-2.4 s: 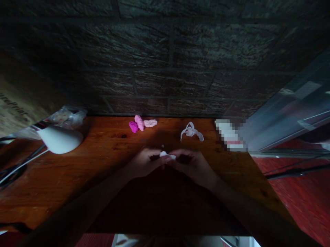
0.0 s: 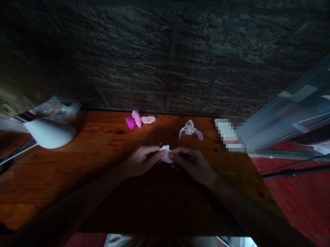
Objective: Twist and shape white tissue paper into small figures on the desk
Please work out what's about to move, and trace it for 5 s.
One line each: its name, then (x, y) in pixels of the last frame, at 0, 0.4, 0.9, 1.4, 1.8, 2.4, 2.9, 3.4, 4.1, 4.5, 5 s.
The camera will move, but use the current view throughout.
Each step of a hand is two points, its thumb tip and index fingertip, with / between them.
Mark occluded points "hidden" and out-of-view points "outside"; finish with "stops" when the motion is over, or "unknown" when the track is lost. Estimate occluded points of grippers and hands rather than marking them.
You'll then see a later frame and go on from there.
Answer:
small white tissue piece: (166, 154) (167, 156) (166, 155) (168, 156) (167, 157) (167, 154) (169, 152) (164, 145) (157, 141) (160, 143) (166, 150)
left hand: (164, 152)/(159, 163) (165, 152)/(157, 164) (168, 156)/(161, 167) (168, 158)/(163, 163) (167, 157)/(162, 162) (166, 154)/(164, 157) (167, 155)/(164, 160) (163, 141)/(161, 152) (163, 142)/(163, 145) (165, 146)/(163, 149) (167, 154)/(166, 149)
right hand: (168, 156)/(164, 158) (165, 162)/(165, 161) (166, 165)/(165, 160) (165, 164)/(167, 165) (166, 163)/(166, 164) (167, 160)/(167, 160) (167, 159)/(167, 159) (171, 151)/(172, 150) (170, 154)/(167, 149) (169, 155)/(166, 147) (171, 154)/(169, 150)

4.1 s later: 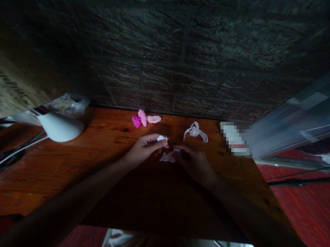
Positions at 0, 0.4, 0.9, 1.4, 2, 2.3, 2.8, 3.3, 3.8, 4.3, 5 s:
small white tissue piece: (162, 140) (166, 142) (171, 149) (173, 149) (177, 150) (177, 148) (182, 144) (177, 151) (174, 148) (165, 137) hidden
left hand: (169, 141)/(168, 144) (170, 145)/(168, 148) (173, 153)/(172, 148) (172, 154)/(172, 152) (160, 138)/(161, 135) (165, 145)/(167, 145) (170, 148)/(173, 148) (173, 153)/(176, 149) (171, 146)/(172, 148) (166, 139)/(167, 135) (159, 135)/(160, 132)
right hand: (175, 154)/(171, 148) (174, 155)/(171, 147) (176, 154)/(174, 149) (175, 155)/(173, 150) (179, 151)/(174, 150) (175, 153)/(174, 146) (179, 149)/(179, 145) (175, 156)/(172, 150) (181, 150)/(178, 148) (173, 156)/(167, 156) (175, 145)/(173, 147)

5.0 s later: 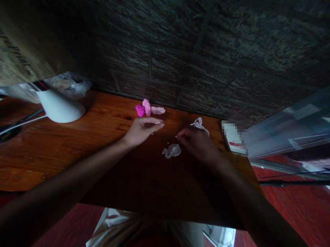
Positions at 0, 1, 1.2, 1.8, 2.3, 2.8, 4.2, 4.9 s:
small white tissue piece: hidden hidden (166, 131) (188, 144) (195, 140) (186, 144) hidden (174, 146)
left hand: (164, 127)/(164, 124) (168, 132)/(169, 132) (169, 131)/(168, 133) (191, 140)/(191, 139) (177, 150)/(181, 150) (165, 133)/(169, 131) (183, 156)/(189, 150) (176, 144)/(182, 145)
right hand: (178, 138)/(175, 140) (173, 151)/(168, 151) (173, 154)/(168, 151) (186, 146)/(183, 142) (197, 140)/(192, 143) (187, 145)/(181, 144) (182, 154)/(177, 148) (181, 151)/(174, 143)

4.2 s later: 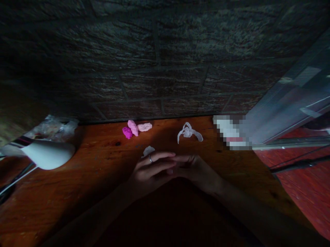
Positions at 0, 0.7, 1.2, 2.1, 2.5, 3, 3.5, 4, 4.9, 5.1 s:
small white tissue piece: hidden (161, 165) (163, 168) (166, 159) (168, 163) (167, 160) stops
left hand: (173, 173)/(177, 165) (163, 161)/(171, 160) (164, 162)/(168, 169) (167, 162)/(169, 159) (166, 164)/(169, 166) (167, 162)/(169, 168) (168, 160)/(169, 167) (167, 161)/(169, 167) (167, 158)/(167, 166) (166, 157)/(167, 164)
right hand: (168, 174)/(163, 167) (167, 170)/(162, 160) (167, 166)/(162, 160) (174, 159)/(172, 149) (169, 167)/(165, 161) (169, 162)/(166, 162) (169, 162)/(167, 161) (168, 165)/(166, 162) (168, 161)/(167, 164) (169, 160)/(168, 162)

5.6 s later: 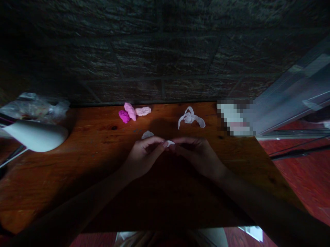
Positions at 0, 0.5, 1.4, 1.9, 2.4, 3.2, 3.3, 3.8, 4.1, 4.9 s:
small white tissue piece: (170, 143) (167, 150) (171, 149) (168, 141) (167, 142) (166, 145) (166, 145) (168, 147) (168, 146) hidden
left hand: (168, 144)/(170, 147) (168, 146)/(169, 145) (170, 149)/(171, 142) (167, 143)/(168, 138) (168, 145)/(168, 145) (168, 144)/(168, 147) (168, 144)/(167, 149) (167, 144)/(167, 147) (167, 145)/(168, 142) (169, 150)/(176, 147)
right hand: (169, 149)/(167, 146) (169, 149)/(166, 151) (171, 145)/(169, 139) (169, 149)/(168, 140) (166, 151)/(164, 151) (167, 153)/(165, 147) (167, 155)/(165, 145) (168, 154)/(165, 146) (169, 153)/(167, 144) (173, 145)/(172, 138)

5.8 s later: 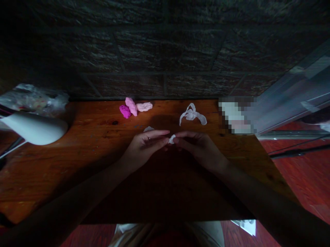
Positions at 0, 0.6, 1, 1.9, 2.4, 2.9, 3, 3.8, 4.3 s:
left hand: (170, 143)/(171, 134) (171, 142)/(170, 135) (171, 141)/(171, 139) (173, 143)/(177, 142) (170, 140)/(172, 144) (172, 142)/(173, 142) (171, 141)/(172, 142) (172, 139)/(175, 141) (171, 140)/(173, 142)
right hand: (172, 142)/(168, 141) (175, 145)/(166, 144) (173, 142)/(170, 136) (172, 143)/(167, 141) (170, 145)/(168, 141) (172, 144)/(171, 131) (172, 144)/(170, 132) (171, 143)/(171, 136) (171, 145)/(171, 135)

